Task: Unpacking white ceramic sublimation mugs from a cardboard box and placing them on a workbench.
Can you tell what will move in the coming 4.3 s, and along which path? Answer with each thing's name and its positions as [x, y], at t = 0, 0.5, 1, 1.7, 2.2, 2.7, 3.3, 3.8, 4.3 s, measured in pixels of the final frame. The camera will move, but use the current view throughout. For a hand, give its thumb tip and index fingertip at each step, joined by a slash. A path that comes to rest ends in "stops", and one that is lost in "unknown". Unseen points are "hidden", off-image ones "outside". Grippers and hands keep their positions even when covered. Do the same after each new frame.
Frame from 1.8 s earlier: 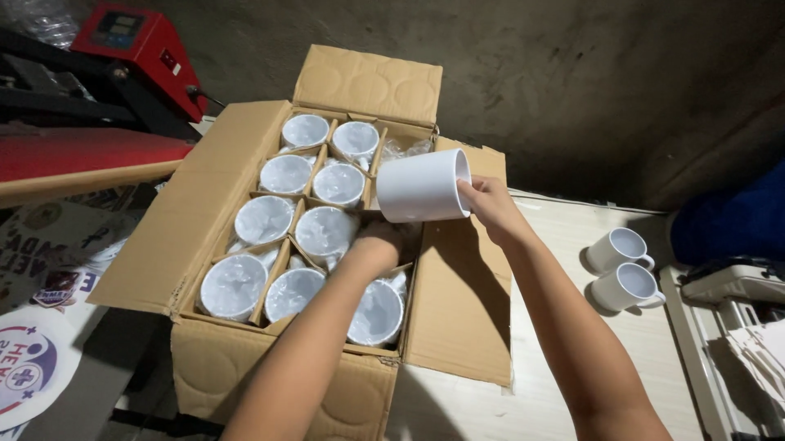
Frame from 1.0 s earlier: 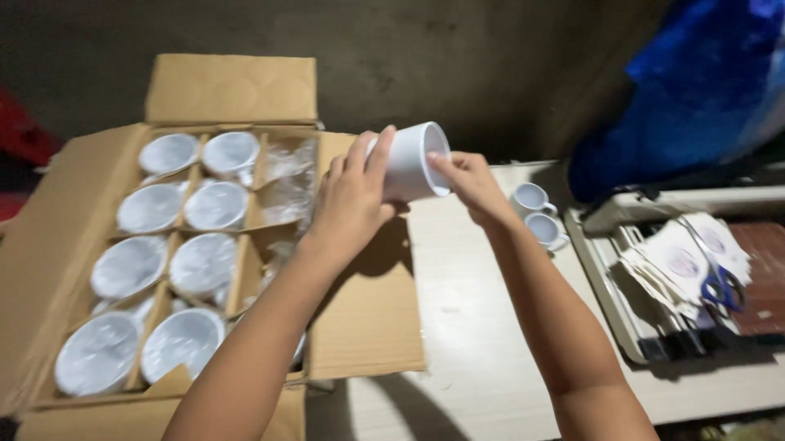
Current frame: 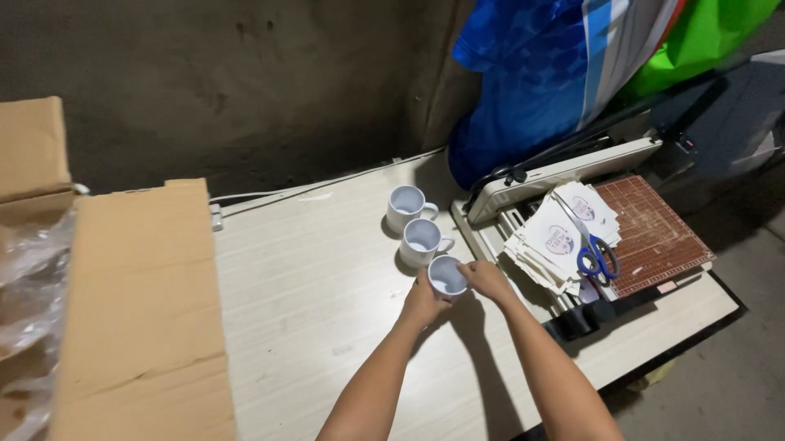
white ceramic mug: [445, 281] [448, 277] [452, 280] [448, 281] [427, 295] stops
clear plastic bag: [31, 404] [31, 404] [31, 404] [31, 404] [31, 404] outside outside stops
left hand: [453, 305]/[431, 268] [457, 303]/[414, 258] [462, 306]/[419, 260] [442, 302]/[421, 274] [272, 235]/[265, 208] outside outside outside outside
right hand: [458, 265]/[466, 279] [455, 261]/[463, 274] [454, 263]/[456, 248] [460, 248]/[468, 233] [303, 219]/[306, 203] outside outside outside outside

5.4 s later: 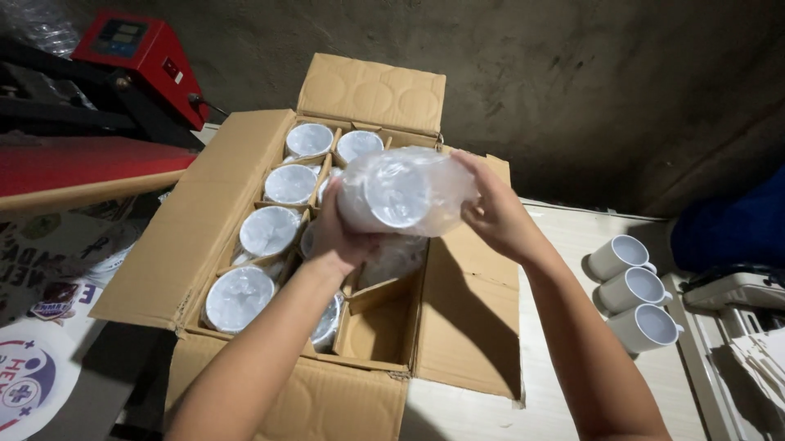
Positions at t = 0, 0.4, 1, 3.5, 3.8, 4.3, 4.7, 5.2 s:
white ceramic mug: [384, 194] [385, 202] [410, 218] [598, 302] [600, 294] [618, 288] [601, 280] [612, 276]
clear plastic bag: [420, 192] [410, 192] [370, 204] [370, 346] stops
left hand: [330, 176]/[374, 175] [329, 180]/[365, 185] [314, 170]/[323, 170] unknown
right hand: [458, 207]/[452, 159] [424, 197]/[424, 174] [435, 198]/[433, 197] [626, 311]/[621, 325] [626, 302]/[619, 317] [623, 296]/[621, 311] [624, 287]/[623, 304] [623, 286]/[622, 298]

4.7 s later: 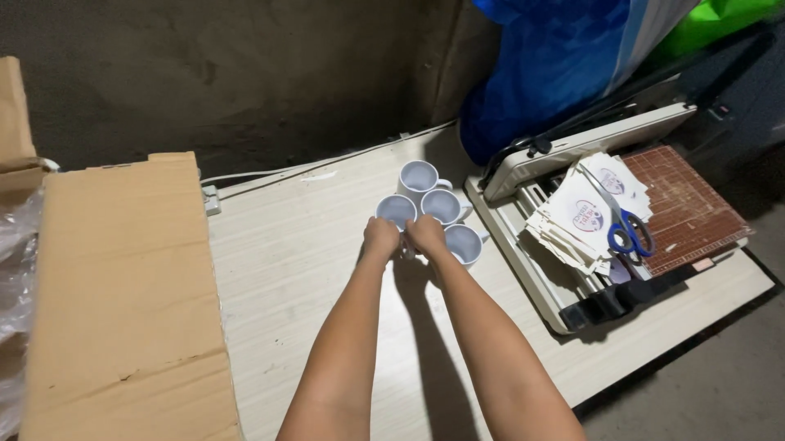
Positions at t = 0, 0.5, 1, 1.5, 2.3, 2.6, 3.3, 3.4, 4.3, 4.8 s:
white ceramic mug: [395, 218] [395, 212] [359, 249] stops
left hand: [393, 223]/[388, 224] [403, 219]/[382, 201] [201, 209]/[188, 177] outside outside outside outside outside outside outside
right hand: [407, 220]/[416, 234] [404, 220]/[412, 229] [248, 183]/[271, 176] outside outside outside outside outside outside outside

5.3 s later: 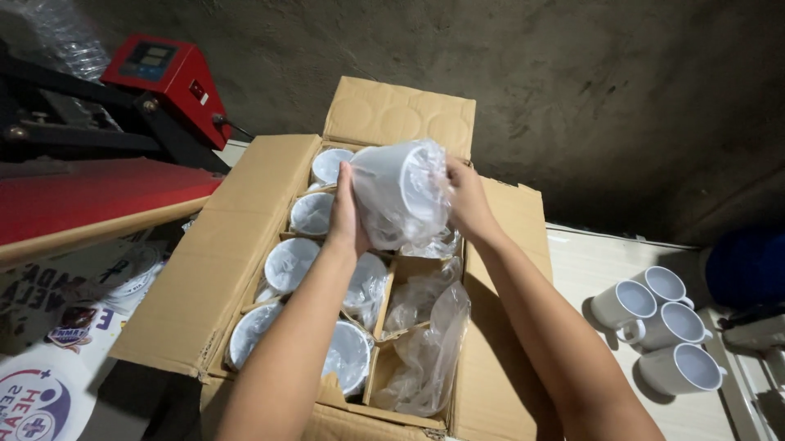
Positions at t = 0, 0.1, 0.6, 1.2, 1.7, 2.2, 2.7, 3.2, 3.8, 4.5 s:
white ceramic mug: [399, 186] [404, 188] [449, 165] [475, 163] [474, 174] [483, 180] [535, 183] [666, 222] [653, 219] [633, 244]
clear plastic bag: [404, 196] [408, 198] [414, 185] [411, 180] [407, 192] [391, 183] stops
left hand: [341, 164]/[374, 165] [345, 164]/[373, 165] [364, 169]/[368, 158] [388, 171]/[385, 170] [390, 198]/[393, 187] [403, 157]/[396, 160] [504, 158]/[508, 164] [628, 207]/[609, 210] [624, 267]/[609, 254] [615, 280]/[603, 281]
right hand: [424, 177]/[423, 160] [431, 174]/[425, 167] [478, 158]/[468, 162] [505, 166]/[497, 164] [504, 175]/[495, 176] [510, 181]/[499, 181] [562, 185]/[545, 180] [655, 231]/[703, 196] [627, 219]/[671, 203] [598, 244]/[630, 232]

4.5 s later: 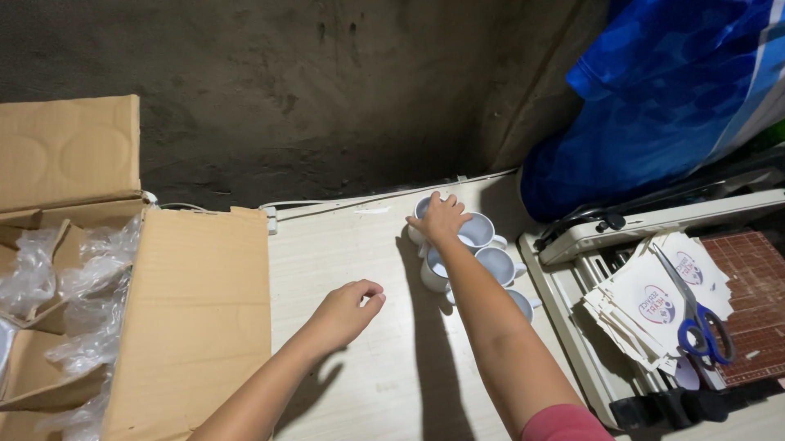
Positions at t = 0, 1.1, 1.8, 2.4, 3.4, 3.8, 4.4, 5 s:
white ceramic mug: [518, 306] [518, 306] [518, 306] [518, 306] [518, 306] [485, 327] [481, 297] [488, 292]
white ceramic mug: [437, 269] [437, 269] [436, 269] [434, 270] [434, 271] [431, 272] [432, 275] [424, 285]
white ceramic mug: [475, 230] [461, 231] [457, 233] [459, 218] stops
white ceramic mug: [494, 266] [494, 266] [494, 266] [494, 266] [467, 259] stops
left hand: [381, 297]/[380, 294] [404, 302]/[400, 295] [452, 288]/[437, 246] [452, 289]/[439, 247] [449, 291]/[437, 250] [448, 292]/[435, 251] [451, 293]/[427, 253] [408, 280]/[404, 262]
right hand: [407, 221]/[436, 196] [450, 249]/[456, 210] [463, 257]/[450, 215] [475, 262]/[471, 214] [465, 278]/[471, 234] [481, 353]/[491, 298] [469, 315]/[495, 273] [423, 289]/[437, 255]

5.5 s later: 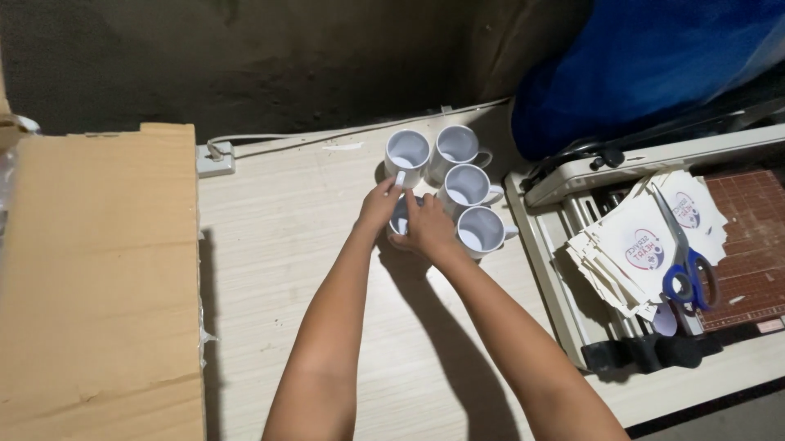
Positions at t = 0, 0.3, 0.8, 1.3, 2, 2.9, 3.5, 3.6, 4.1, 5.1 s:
white ceramic mug: [480, 232] [480, 232] [480, 232] [480, 232] [480, 232] [459, 233] stops
white ceramic mug: [406, 223] [405, 227] [407, 207] [386, 176] [380, 165] stops
white ceramic mug: [406, 157] [404, 160] [373, 175] [339, 188] [346, 197] [395, 200] [398, 200] [398, 200] [397, 202] [384, 210]
left hand: [398, 186]/[395, 178] [394, 186]/[393, 181] [369, 204]/[368, 201] [353, 219]/[350, 215] [368, 223]/[327, 187] [417, 213]/[367, 186] [385, 182]/[363, 166] [385, 184]/[363, 166] [403, 219]/[372, 191] [400, 227]/[386, 220]
right hand: [393, 241]/[411, 188] [395, 248]/[409, 196] [386, 214]/[420, 180] [369, 190]/[390, 151] [390, 184]/[357, 146] [450, 241]/[470, 192] [450, 246]/[468, 191] [449, 246]/[467, 192] [447, 245]/[473, 197] [442, 247]/[472, 202]

